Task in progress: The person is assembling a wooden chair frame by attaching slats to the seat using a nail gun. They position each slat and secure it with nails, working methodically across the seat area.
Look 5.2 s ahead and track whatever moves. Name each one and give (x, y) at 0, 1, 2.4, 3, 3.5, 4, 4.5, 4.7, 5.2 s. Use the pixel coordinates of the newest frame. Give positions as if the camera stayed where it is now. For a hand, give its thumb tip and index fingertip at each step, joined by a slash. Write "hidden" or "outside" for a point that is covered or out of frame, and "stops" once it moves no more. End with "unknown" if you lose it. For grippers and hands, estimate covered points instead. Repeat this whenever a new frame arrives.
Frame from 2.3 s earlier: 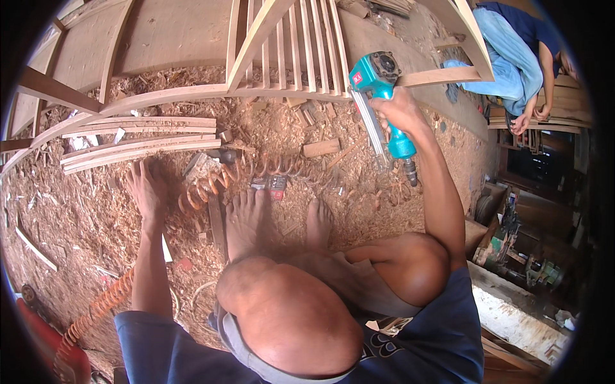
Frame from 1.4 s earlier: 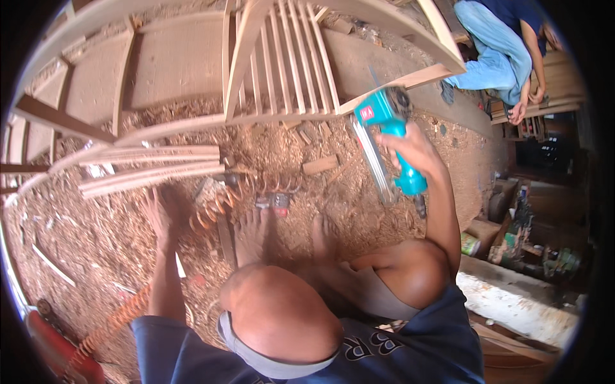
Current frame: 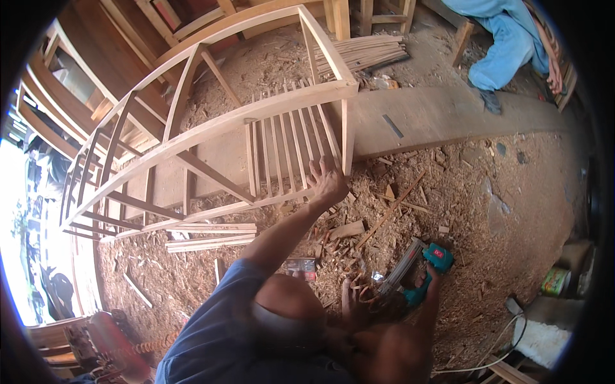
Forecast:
teal pneumatic nail gun: (421, 273) (392, 286) (396, 271) (399, 274) (396, 268) (394, 273) (398, 276) (397, 273) (401, 264)
left hand: (346, 180)/(336, 166) (282, 159)/(265, 153) (336, 156)/(327, 139) (335, 154)/(326, 135) (301, 147)/(290, 134) (302, 146)/(286, 133) (293, 150)/(280, 136) (319, 143)/(309, 126) (345, 142)/(335, 124)
right hand: (429, 262)/(424, 262) (332, 353)/(341, 344) (344, 343)/(356, 338) (339, 348)/(353, 342) (344, 345)/(354, 339) (332, 349)/(344, 345) (341, 348)/(350, 341) (334, 352)/(348, 350) (343, 336)/(357, 331)

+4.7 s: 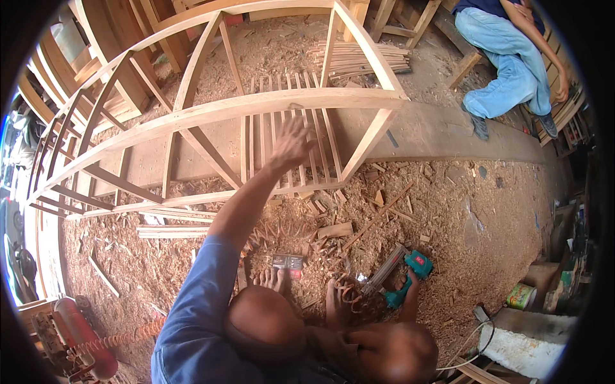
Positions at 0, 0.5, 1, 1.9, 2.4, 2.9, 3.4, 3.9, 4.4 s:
short wooden stick: (195, 270) (195, 270) (195, 270) (195, 270) (195, 270) (195, 270) (195, 270) (195, 270) (184, 286)
left hand: (318, 140)/(309, 121) (341, 143)/(334, 123) (295, 143)/(279, 129) (293, 161)/(281, 149) outside outside (279, 296)/(285, 300) (271, 291)/(272, 292) (221, 272)/(212, 267)
right hand: (354, 353)/(363, 350) (358, 337)/(366, 331) (355, 343)/(362, 335) (388, 331)/(412, 313) (376, 332)/(382, 315) (365, 346)/(363, 339) (331, 362)/(328, 343) (361, 254)/(367, 247) (311, 276)/(307, 252)

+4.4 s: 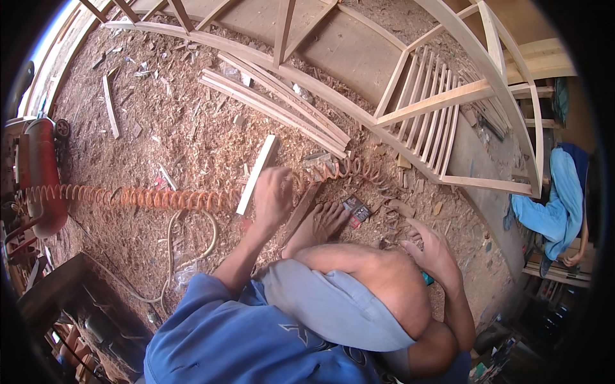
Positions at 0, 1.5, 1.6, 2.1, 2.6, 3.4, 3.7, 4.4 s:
long thin wooden slat: hidden (283, 99) (279, 99) (279, 87) (253, 112) (352, 119) (343, 114) (391, 85)
short wooden stick: (256, 175) (212, 135) stops
left hand: (292, 179)/(289, 168) (282, 150)/(276, 152) (276, 148)/(271, 149) (212, 125)/(203, 130) (307, 148)/(290, 123) (346, 153)/(349, 160) (337, 128)/(345, 132) (399, 88)/(385, 82)
right hand: (407, 243)/(411, 220) (335, 149)/(337, 145) (335, 150)/(336, 149) (352, 148)/(350, 150) (340, 176)/(340, 174) (322, 216)/(322, 216) (323, 189)/(325, 199) (374, 127)/(367, 125)

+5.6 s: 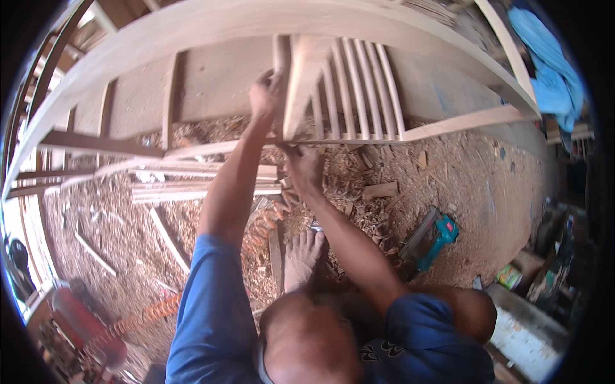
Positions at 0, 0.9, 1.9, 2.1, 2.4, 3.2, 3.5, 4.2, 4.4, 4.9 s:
teal pneumatic nail gun: (434, 241) (434, 241) (428, 239) (441, 235) (459, 230) (317, 182) (287, 171) (279, 168) (282, 167) (290, 171)
long thin wooden slat: (281, 88) (277, 88) (283, 80) (282, 78) (278, 77) (274, 74) (274, 75) (271, 73) (271, 72) (276, 66)
left hand: (274, 73)/(275, 72) (253, 104)/(252, 97) (271, 148)/(263, 128) (279, 155)/(269, 123) (280, 152)/(275, 119) (275, 127)/(291, 113) (275, 113)/(276, 105) (276, 114)/(274, 112) (276, 112)/(274, 110) (278, 116)/(281, 111)
right hand: (278, 145)/(280, 150) (415, 213)/(419, 206) (438, 236)/(438, 238) (445, 234)/(445, 235) (457, 230)/(457, 229) (320, 186)/(332, 193) (299, 163)/(311, 168) (295, 157)/(308, 163) (297, 159)/(308, 162) (303, 165)/(316, 173)

